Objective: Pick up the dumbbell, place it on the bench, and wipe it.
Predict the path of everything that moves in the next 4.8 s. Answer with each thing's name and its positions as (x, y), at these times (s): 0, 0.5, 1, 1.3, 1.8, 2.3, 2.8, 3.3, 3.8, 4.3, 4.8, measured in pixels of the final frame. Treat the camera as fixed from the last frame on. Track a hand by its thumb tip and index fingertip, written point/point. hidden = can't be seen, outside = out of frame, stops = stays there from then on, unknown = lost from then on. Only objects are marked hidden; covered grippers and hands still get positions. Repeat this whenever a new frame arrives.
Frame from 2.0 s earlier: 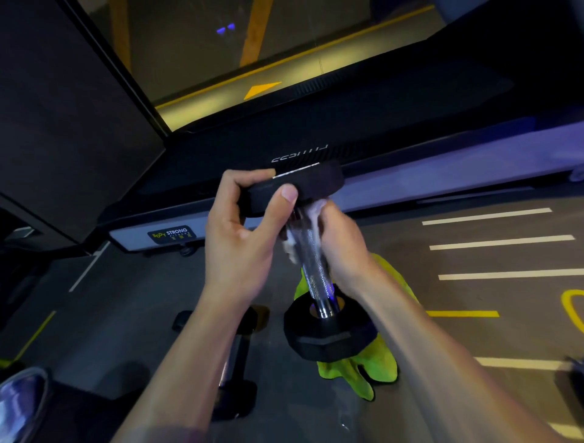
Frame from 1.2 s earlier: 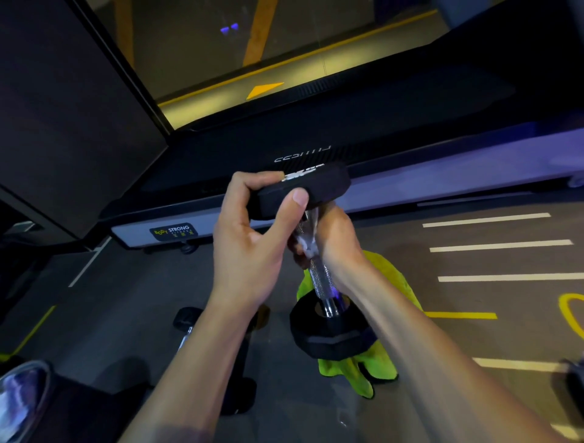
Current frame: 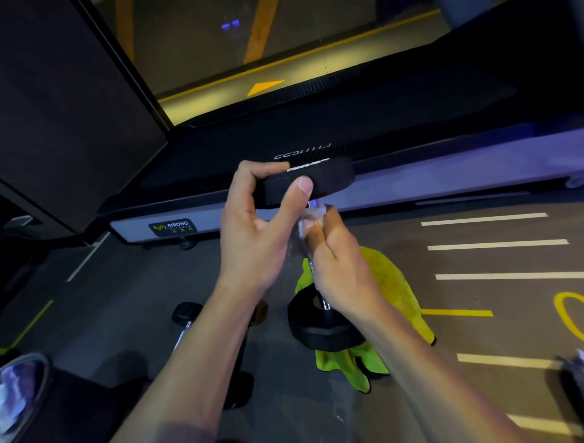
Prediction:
white wet wipe: (310, 222) (314, 238) (317, 256) (311, 246) (328, 273) (318, 309) (370, 252) (313, 282) (312, 265) (305, 244) (302, 241)
right hand: (309, 211)/(297, 229) (326, 223)/(304, 233) (315, 212)/(310, 245) (291, 248)/(296, 238) (333, 290)/(341, 302) (339, 346)/(338, 343) (380, 264)/(367, 268) (322, 233)/(307, 263) (328, 227)/(302, 250) (316, 238)/(294, 236) (312, 195)/(295, 205)

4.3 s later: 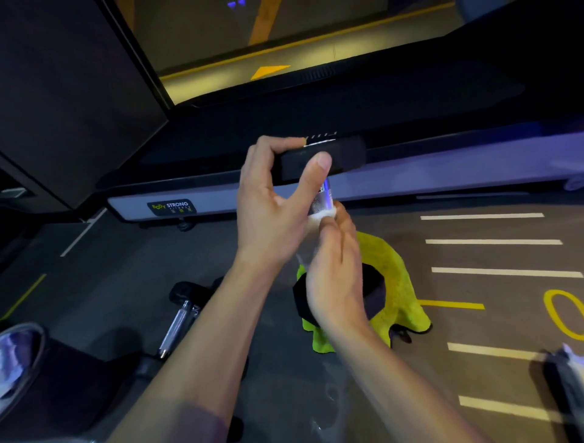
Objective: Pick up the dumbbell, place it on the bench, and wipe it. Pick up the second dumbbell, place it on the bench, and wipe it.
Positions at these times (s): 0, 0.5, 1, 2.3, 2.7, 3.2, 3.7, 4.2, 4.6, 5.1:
black dumbbell with thin faceted heads: (326, 228) (328, 234) (320, 232) (320, 249) (228, 318) (272, 336) stops
black dumbbell with thick round heads: (194, 320) (194, 320) (194, 320) (194, 320) (194, 320) (194, 320) (194, 320) (214, 299) (197, 291) (278, 223)
white wet wipe: (316, 224) (313, 221) (310, 218) (381, 288) (271, 373) (301, 364) (287, 348) (280, 343) (278, 329) (380, 272)
left hand: (320, 154)/(306, 146) (323, 161)/(310, 151) (309, 158)/(296, 148) (323, 240)/(331, 239) (237, 304)/(241, 324) (281, 322)/(278, 341) (246, 314)/(247, 316) (231, 313)/(229, 321) (214, 305)/(209, 317) (279, 193)/(288, 194)
right hand: (327, 218)/(305, 216) (325, 175)/(307, 185) (307, 214)/(315, 226) (389, 292)/(395, 278) (282, 375)/(280, 362) (310, 376)/(301, 370) (287, 353)/(286, 354) (284, 347)/(285, 354) (283, 330)/(284, 345) (392, 278)/(373, 280)

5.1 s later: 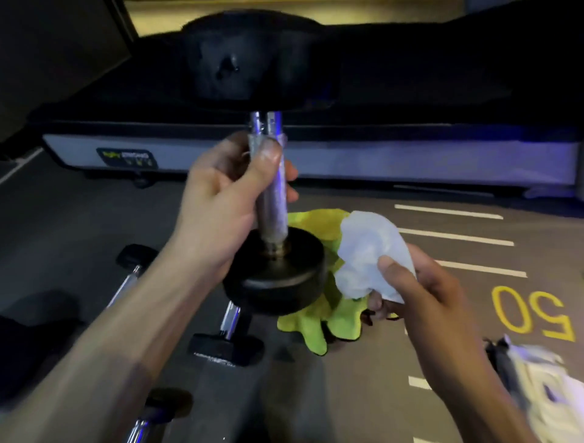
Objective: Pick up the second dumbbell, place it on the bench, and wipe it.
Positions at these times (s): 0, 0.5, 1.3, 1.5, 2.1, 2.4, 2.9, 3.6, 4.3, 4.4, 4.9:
black dumbbell with thick round heads: (270, 183) (336, 174) (326, 202) (319, 211) (316, 216) (317, 208) (316, 199) (318, 190) (311, 189) stops
white wet wipe: (372, 256) (431, 254) (404, 202) (370, 210) (343, 242) (336, 251) (325, 204) (319, 243) (309, 230) (307, 184) (308, 186)
left hand: (271, 148)/(282, 152) (328, 149)/(331, 151) (332, 167)/(335, 163) (337, 169)/(337, 167) (335, 174)/(335, 170) (334, 170)/(335, 165) (331, 166)/(336, 162) (321, 145)/(266, 89) (309, 142)/(317, 52) (311, 144)/(320, 54) (301, 140)/(321, 51)
right hand: (383, 263)/(364, 263) (442, 250)/(426, 237) (408, 192)/(398, 201) (381, 212)/(372, 183) (346, 258)/(343, 264) (336, 258)/(327, 239) (343, 204)/(332, 197) (326, 241)/(314, 240) (313, 238)/(304, 237) (321, 193)/(310, 187) (318, 205)/(309, 200)

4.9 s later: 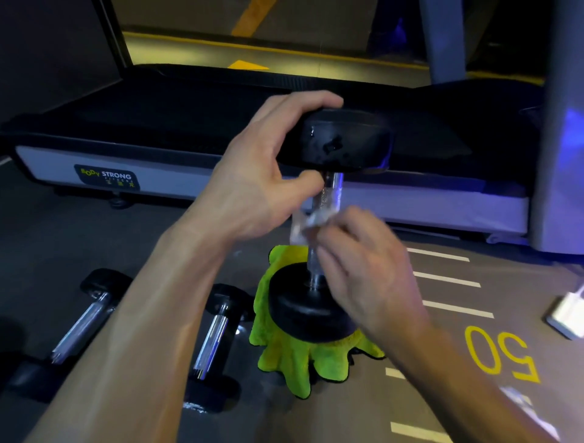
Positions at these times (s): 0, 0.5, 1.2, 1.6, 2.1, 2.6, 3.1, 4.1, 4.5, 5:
white wet wipe: (310, 222) (324, 193) (306, 188) (298, 205) (307, 226) (316, 190) (315, 193) (319, 200) (302, 254) (308, 268)
left hand: (310, 180)/(335, 106) (292, 157)/(337, 102) (296, 155)/(337, 101) (295, 151)/(336, 100) (299, 157)/(343, 103) (297, 156)/(339, 104) (297, 153)/(339, 103) (299, 153)/(341, 104) (349, 133)/(340, 106) (352, 139)/(332, 107)
right hand: (319, 242)/(310, 235) (333, 214)/(329, 196) (332, 221)/(328, 189) (306, 232)/(308, 203) (327, 243)/(322, 231) (346, 199)/(345, 187) (334, 223)/(330, 195) (328, 241)/(328, 204) (275, 292)/(306, 288) (297, 295)/(302, 291)

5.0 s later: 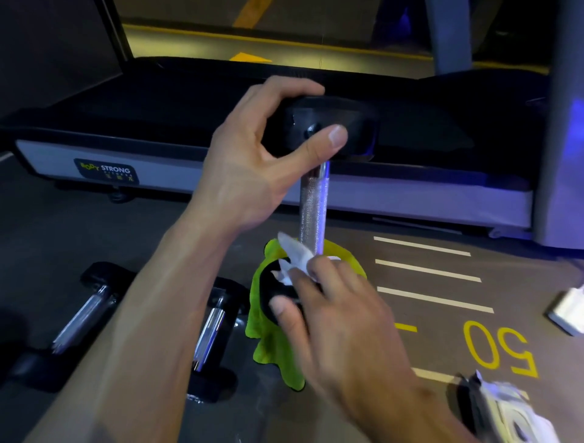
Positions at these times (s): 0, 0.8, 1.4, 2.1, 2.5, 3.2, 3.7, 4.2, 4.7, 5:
black dumbbell with thick round heads: (314, 215) (310, 215) (311, 219) (305, 218) (306, 218) (299, 217) (291, 216) (292, 219) (287, 219) (293, 220)
white wet wipe: (297, 261) (303, 253) (310, 185) (302, 204) (297, 216) (291, 264) (297, 240) (291, 206) (284, 188) (287, 199)
left hand: (337, 128)/(319, 96) (322, 130)/(312, 96) (323, 128)/(313, 95) (306, 129)/(298, 96) (319, 133)/(310, 98) (303, 132)/(292, 98) (297, 137)/(278, 100) (300, 135)/(280, 98) (291, 137)/(268, 101) (306, 136)/(281, 102)
right hand: (284, 288)/(292, 285) (317, 263)/(317, 265) (332, 203)/(324, 179) (297, 264)/(306, 216) (294, 270)/(299, 233) (302, 285)/(301, 286) (313, 253)/(309, 253) (293, 255)/(297, 199) (264, 225)/(298, 166) (272, 231)/(291, 181)

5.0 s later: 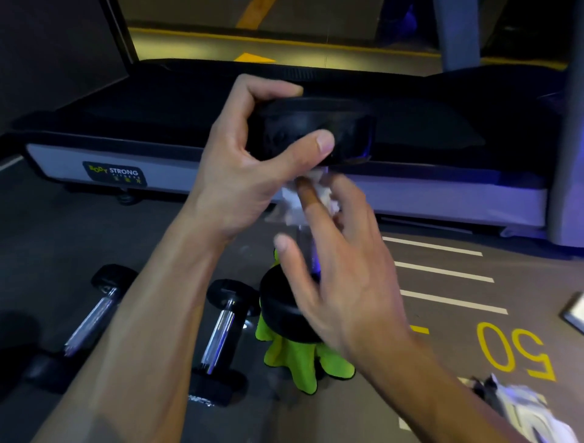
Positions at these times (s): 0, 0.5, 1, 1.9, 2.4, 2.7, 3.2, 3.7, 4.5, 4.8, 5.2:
white wet wipe: (303, 201) (295, 217) (367, 234) (319, 232) (333, 213) (323, 222) (313, 262) (302, 268) (297, 239) (310, 250) (303, 270)
left hand: (324, 136)/(298, 101) (330, 138)/(305, 100) (325, 137)/(299, 100) (322, 134)/(293, 99) (338, 136)/(310, 101) (333, 135)/(306, 98) (320, 134)/(291, 100) (327, 136)/(302, 99) (316, 133)/(295, 98) (304, 130)/(281, 97) (316, 134)/(292, 101)
right hand: (288, 233)/(307, 182) (305, 245)/(300, 207) (369, 244)/(359, 209) (313, 251)/(318, 249) (327, 249)/(329, 207) (315, 266)/(309, 226) (314, 310)/(299, 279) (296, 286)/(293, 293) (307, 241)/(303, 235) (315, 264)/(303, 253) (308, 283)/(303, 309)

